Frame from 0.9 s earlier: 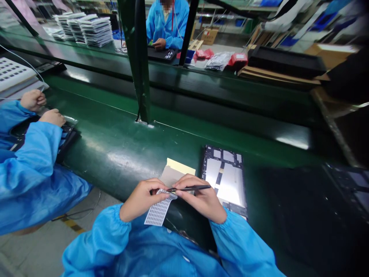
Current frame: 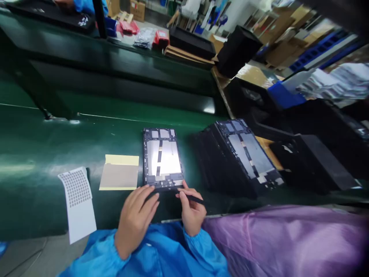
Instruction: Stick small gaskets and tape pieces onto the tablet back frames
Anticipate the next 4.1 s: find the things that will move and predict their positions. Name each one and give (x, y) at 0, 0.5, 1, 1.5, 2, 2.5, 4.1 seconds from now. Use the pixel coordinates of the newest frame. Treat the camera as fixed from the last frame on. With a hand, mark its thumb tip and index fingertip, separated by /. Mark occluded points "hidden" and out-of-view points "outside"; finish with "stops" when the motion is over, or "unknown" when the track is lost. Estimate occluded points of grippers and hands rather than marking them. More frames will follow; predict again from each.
black tweezers: (191, 198) (187, 196) (186, 195) (186, 198) (187, 200) hidden (270, 171)
tablet back frame: (163, 159) (162, 158) (161, 158) (160, 158) (160, 159) (118, 100) (118, 100)
tablet back frame: (249, 152) (249, 152) (249, 152) (249, 152) (249, 152) (249, 152) (228, 160)
left hand: (151, 204)/(157, 196) (161, 197)/(164, 191) (160, 197)/(166, 191) (165, 197)/(167, 188) (166, 195)/(167, 187) (148, 201)/(147, 195) (202, 169)/(189, 151)
right hand: (182, 192)/(183, 193) (177, 190)/(177, 191) (177, 190)/(176, 191) (175, 192)/(175, 192) (176, 192)/(175, 192) (176, 189)/(187, 172) (258, 164)/(249, 171)

